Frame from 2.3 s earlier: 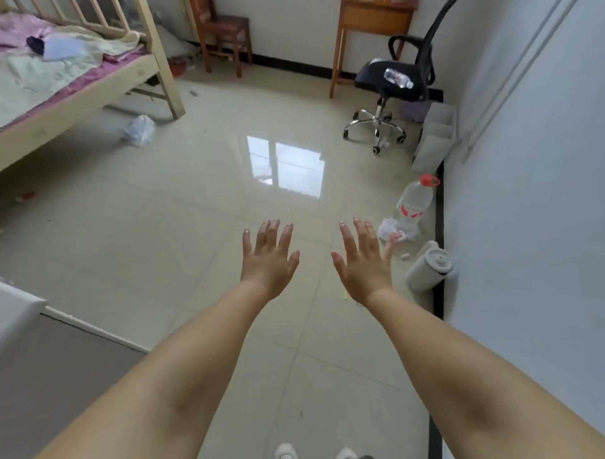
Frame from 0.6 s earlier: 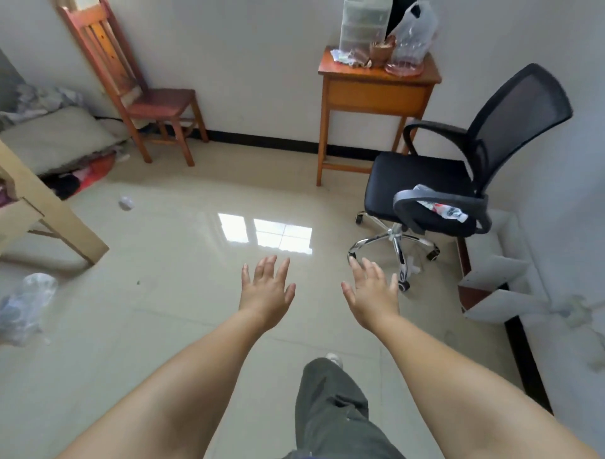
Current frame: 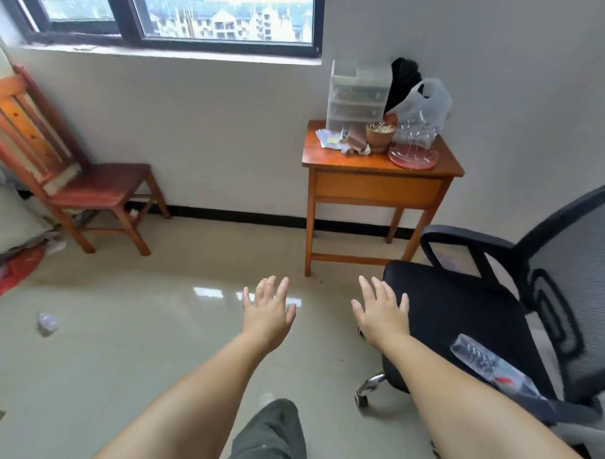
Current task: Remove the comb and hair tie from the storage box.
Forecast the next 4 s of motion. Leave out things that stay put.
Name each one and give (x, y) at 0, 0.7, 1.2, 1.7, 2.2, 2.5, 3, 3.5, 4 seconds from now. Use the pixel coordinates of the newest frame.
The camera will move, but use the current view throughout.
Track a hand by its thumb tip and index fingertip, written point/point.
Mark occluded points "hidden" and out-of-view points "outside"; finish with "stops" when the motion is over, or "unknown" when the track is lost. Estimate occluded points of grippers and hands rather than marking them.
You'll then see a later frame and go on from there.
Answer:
pair of teal combs: hidden hidden hidden (355, 98) (357, 98) (355, 111) (354, 114) (355, 108) (340, 86)
beige scrunchie hair tie: hidden hidden hidden (342, 107) (344, 108) (343, 116) (345, 118) (346, 109) (317, 90)
clear plastic storage box drawer: (359, 95) (359, 95) (359, 95) (360, 113) (359, 122) stops
left hand: (290, 301)/(283, 276) (325, 108)/(321, 98) (335, 78)/(335, 84) (335, 79)/(336, 83) (343, 104)/(343, 102) (339, 107)/(340, 108) (340, 112)/(343, 111) (344, 106)/(343, 106) (314, 91)/(314, 88)
right hand: (356, 299)/(363, 276) (353, 120)/(357, 117) (355, 102)/(353, 94) (357, 120)/(355, 114) (362, 92)/(363, 92) (358, 112)/(362, 102) (360, 111)/(362, 108) (362, 104)/(362, 105) (343, 82)/(340, 89)

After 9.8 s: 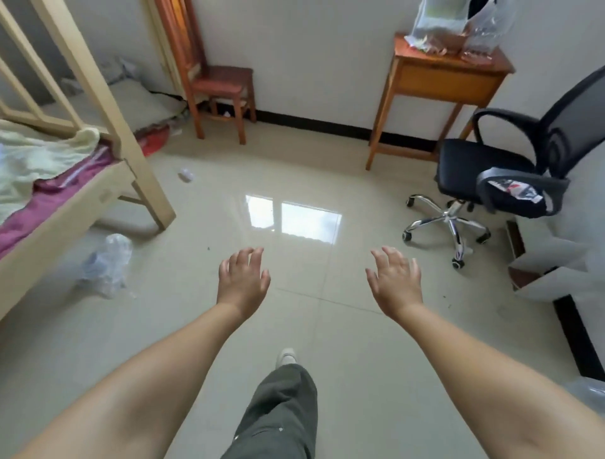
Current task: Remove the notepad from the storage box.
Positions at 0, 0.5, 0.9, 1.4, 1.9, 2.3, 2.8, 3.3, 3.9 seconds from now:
green cartoon notepad: hidden hidden (439, 10) (439, 10) (436, 22) (451, 5) (446, 11) outside (383, 6)
clear plastic storage box drawer: (441, 17) (441, 17) (441, 17) (441, 17) (441, 17) (442, 8) outside outside outside
left hand: (264, 270)/(258, 248) (367, 129)/(367, 119) (394, 72)/(393, 64) (413, 22)/(415, 14) (423, 22)/(420, 18) (427, 15)/(421, 12) (428, 3)/(421, 4) (421, 15)/(423, 17) (383, 6)/(384, 1)
right hand: (369, 269)/(374, 252) (430, 152)/(437, 146) (446, 82)/(450, 79) (451, 26)/(451, 27) (447, 19)/(454, 22) outside/(460, 5) (458, 3)/(453, 6) outside (398, 7)/(393, 8)

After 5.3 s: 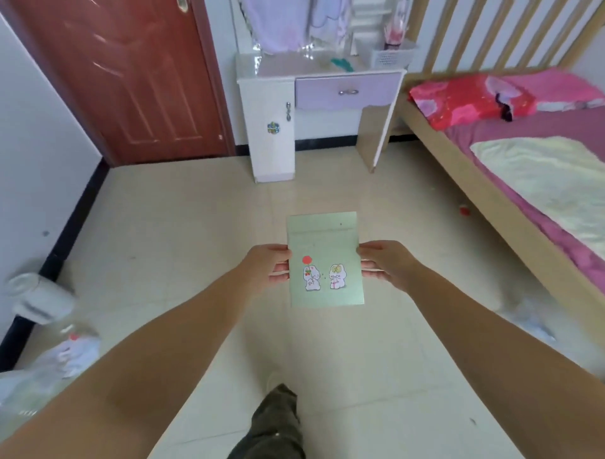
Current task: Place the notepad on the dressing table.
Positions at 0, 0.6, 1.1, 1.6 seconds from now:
green cartoon notepad: (325, 259) (312, 110) (297, 65) (299, 52)
left hand: (295, 255)/(299, 249) (294, 115)/(296, 113) (283, 73)/(285, 74) (289, 58)/(288, 58)
right hand: (356, 251)/(352, 249) (331, 113)/(329, 112) (311, 70)/(308, 71) (310, 59)/(311, 63)

